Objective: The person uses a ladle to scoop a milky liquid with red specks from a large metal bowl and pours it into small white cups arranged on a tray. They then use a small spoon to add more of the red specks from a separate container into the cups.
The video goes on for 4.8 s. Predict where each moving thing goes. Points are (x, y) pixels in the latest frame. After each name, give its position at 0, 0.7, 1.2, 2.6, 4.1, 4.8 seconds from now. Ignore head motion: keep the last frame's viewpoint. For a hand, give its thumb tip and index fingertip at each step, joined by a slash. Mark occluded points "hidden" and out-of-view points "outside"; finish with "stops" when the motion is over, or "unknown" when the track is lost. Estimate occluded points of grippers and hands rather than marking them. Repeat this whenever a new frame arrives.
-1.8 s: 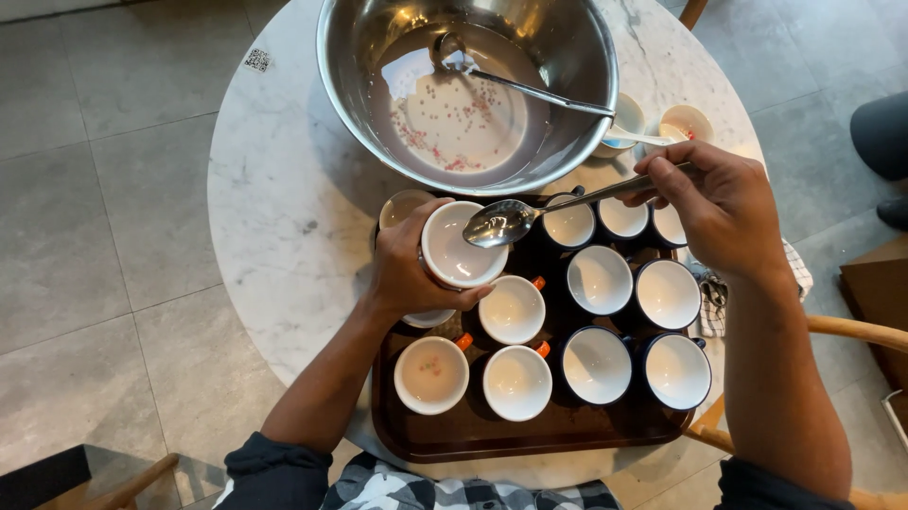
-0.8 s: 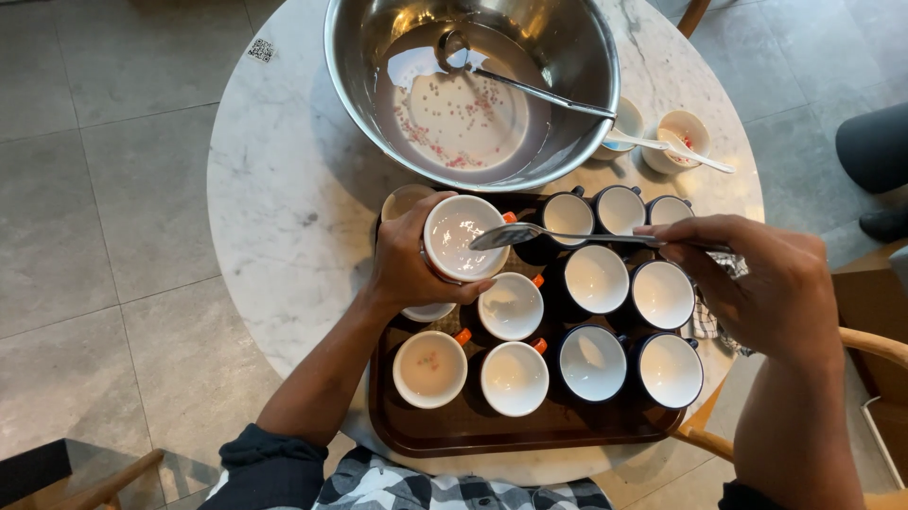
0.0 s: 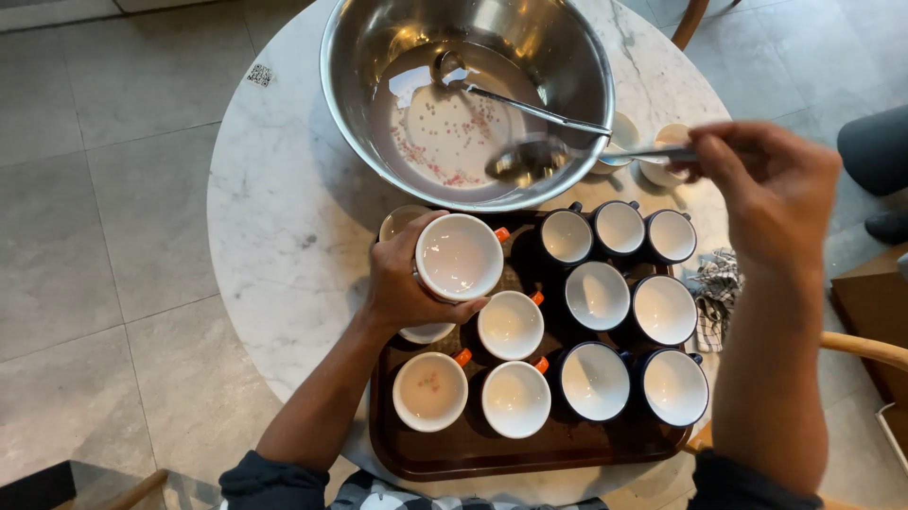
long metal spoon: (603, 156) (509, 115) (504, 130) (486, 149) (537, 167) (550, 214)
right hand: (695, 137)/(693, 125) (551, 88)/(545, 94) (541, 98)/(535, 100) (523, 113)/(515, 115) (599, 116)/(588, 124) (622, 173)/(613, 176)

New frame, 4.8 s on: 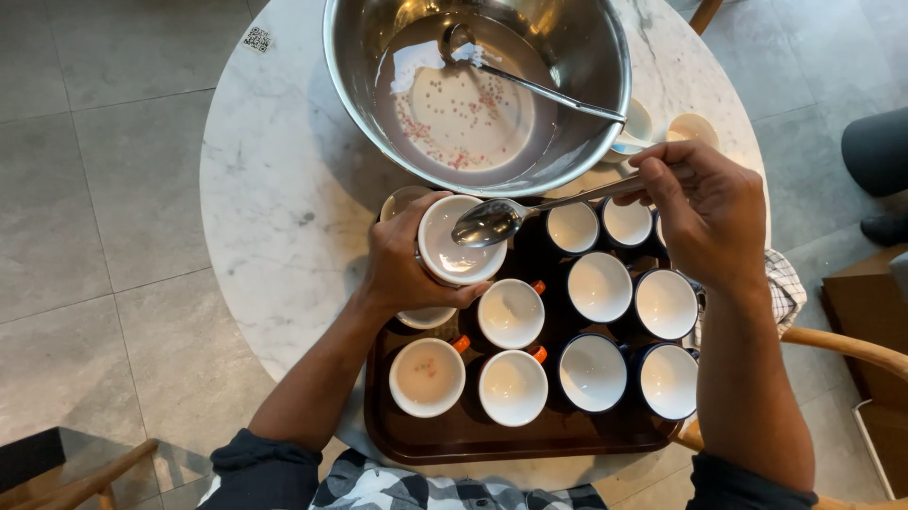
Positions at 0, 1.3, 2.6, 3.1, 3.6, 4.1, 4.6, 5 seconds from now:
long metal spoon: (565, 201) (577, 179) (505, 101) (495, 113) (486, 122) (482, 127) (487, 110) (507, 90)
right hand: (644, 161)/(634, 164) (654, 199)/(652, 201) (555, 61)/(539, 103) (543, 73)/(531, 113) (525, 93)/(522, 120) (526, 88)/(521, 116) (543, 67)/(533, 93) (570, 46)/(563, 84)

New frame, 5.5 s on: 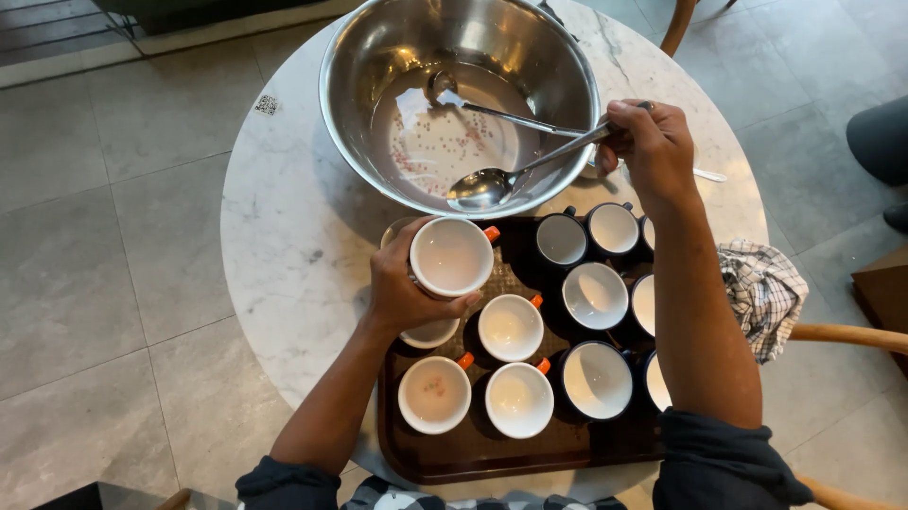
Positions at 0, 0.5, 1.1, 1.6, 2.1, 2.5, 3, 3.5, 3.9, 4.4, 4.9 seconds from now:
long metal spoon: (542, 160) (554, 216) (561, 225) (564, 243) (564, 265) (565, 210) (479, 115) (471, 132) (472, 138) (467, 149) (461, 154)
right hand: (613, 104)/(601, 135) (617, 166)/(599, 197) (636, 176)/(610, 209) (621, 223)/(620, 248) (635, 287)/(620, 261) (645, 183)/(620, 204) (521, 93)/(511, 126) (508, 105)/(500, 136) (502, 111)/(499, 144) (502, 119)/(494, 144) (495, 123)/(490, 149)

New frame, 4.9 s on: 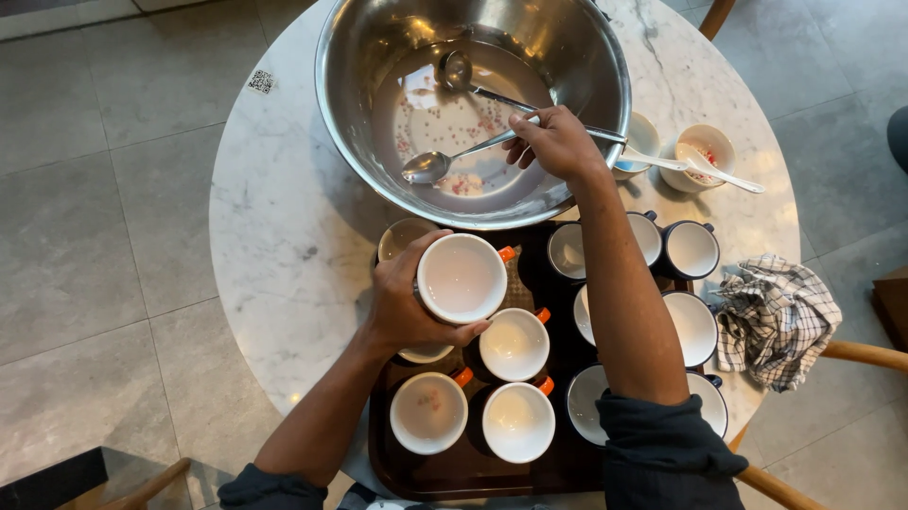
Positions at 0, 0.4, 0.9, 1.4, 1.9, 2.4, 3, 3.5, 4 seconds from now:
white cup with orange handle: (461, 278) (460, 279) (455, 275) (452, 275) (455, 278) (470, 297) stops
long metal spoon: (471, 150) (466, 152) (466, 142) (482, 115) (569, 180) (575, 259) (578, 277) (566, 315) (564, 336)
left hand: (484, 323)/(449, 230) (485, 323)/(447, 229) (484, 319)/(439, 234) (482, 317)/(436, 235) (484, 320)/(440, 238) (495, 341)/(459, 245) (496, 338)/(459, 253) stops
right hand: (511, 117)/(503, 146) (509, 119)/(501, 150) (512, 108)/(504, 143) (547, 77)/(536, 108) (656, 132)/(642, 172) (661, 219)/(634, 249) (661, 257)/(631, 275) (651, 331)/(630, 317) (637, 367)/(629, 342)

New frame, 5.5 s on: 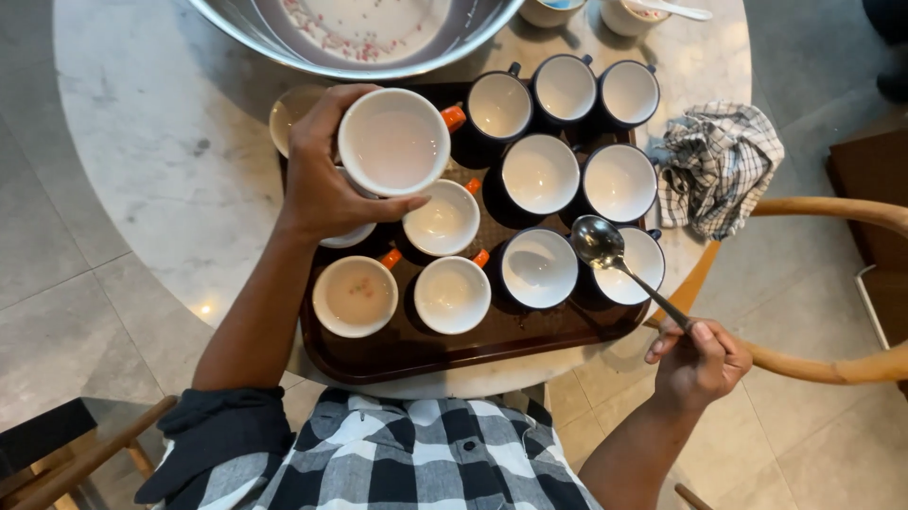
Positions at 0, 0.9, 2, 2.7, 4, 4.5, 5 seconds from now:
long metal spoon: (641, 285) (567, 256) (510, 210) stops
right hand: (696, 329)/(677, 334) (640, 279)/(615, 293) (631, 169)/(616, 198) outside/(716, 28) outside outside outside

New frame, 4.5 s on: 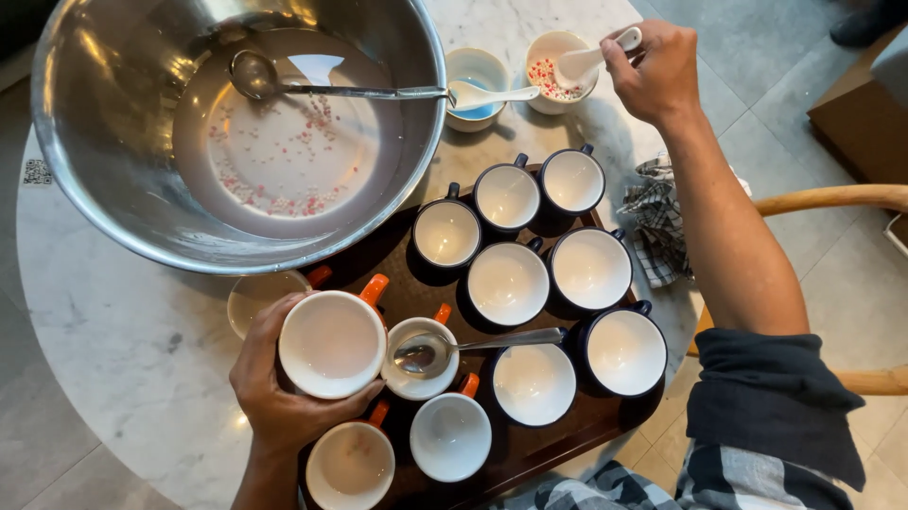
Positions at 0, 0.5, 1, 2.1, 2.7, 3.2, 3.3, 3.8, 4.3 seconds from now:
white cup with orange handle: (332, 344) (332, 340) (329, 338) (334, 375) (324, 384) (320, 381) (322, 380) (323, 381) (315, 385)
white ceramic soup spoon: (596, 55) (586, 66) (604, 59) (504, 240) (375, 363) (338, 392) (338, 393) (333, 406) (322, 435)
left hand: (384, 375)/(298, 302) (382, 372)/(298, 301) (381, 368)/(297, 301) (390, 402)/(289, 339) (375, 417)/(293, 345) (372, 411)/(290, 342) (372, 412)/(291, 343) (373, 413)/(292, 342) (365, 412)/(284, 346)
right hand: (608, 39)/(603, 50) (597, 50)/(593, 60) (621, 46)/(610, 57) (542, 187)/(530, 193) (416, 311)/(414, 302) (393, 343)/(391, 322) (396, 342)/(393, 321) (392, 359)/(386, 334) (387, 391)/(372, 383)

